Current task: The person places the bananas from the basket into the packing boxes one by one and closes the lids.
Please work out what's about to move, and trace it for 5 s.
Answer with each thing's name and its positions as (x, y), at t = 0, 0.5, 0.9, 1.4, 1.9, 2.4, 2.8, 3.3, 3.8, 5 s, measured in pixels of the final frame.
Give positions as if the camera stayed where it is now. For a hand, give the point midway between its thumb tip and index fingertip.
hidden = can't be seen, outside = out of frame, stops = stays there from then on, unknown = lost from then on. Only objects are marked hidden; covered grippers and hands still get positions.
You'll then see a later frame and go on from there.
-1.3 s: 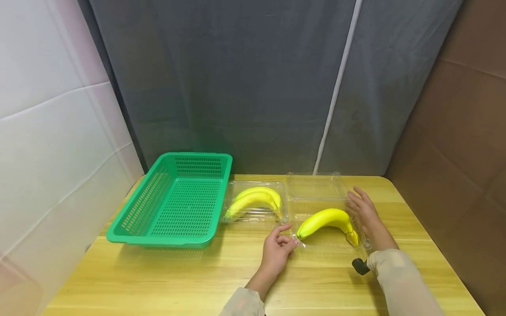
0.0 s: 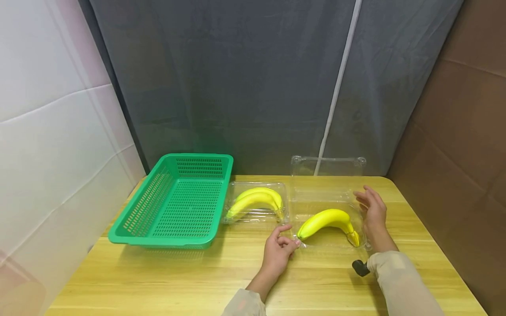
right hand: (353, 188) (352, 187) (352, 188) (345, 192) (338, 198) (338, 198) (338, 198) (338, 196) (340, 197) (351, 213)

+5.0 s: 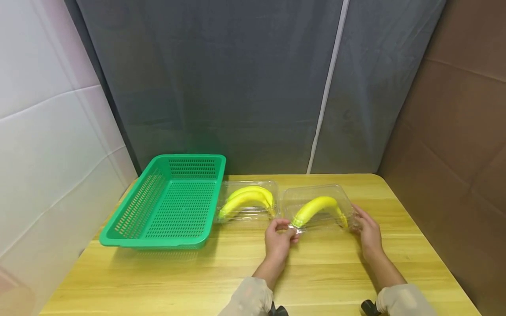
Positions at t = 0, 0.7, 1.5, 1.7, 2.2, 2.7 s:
left hand: (282, 226) (282, 225) (282, 225) (282, 223) (278, 221) (267, 217)

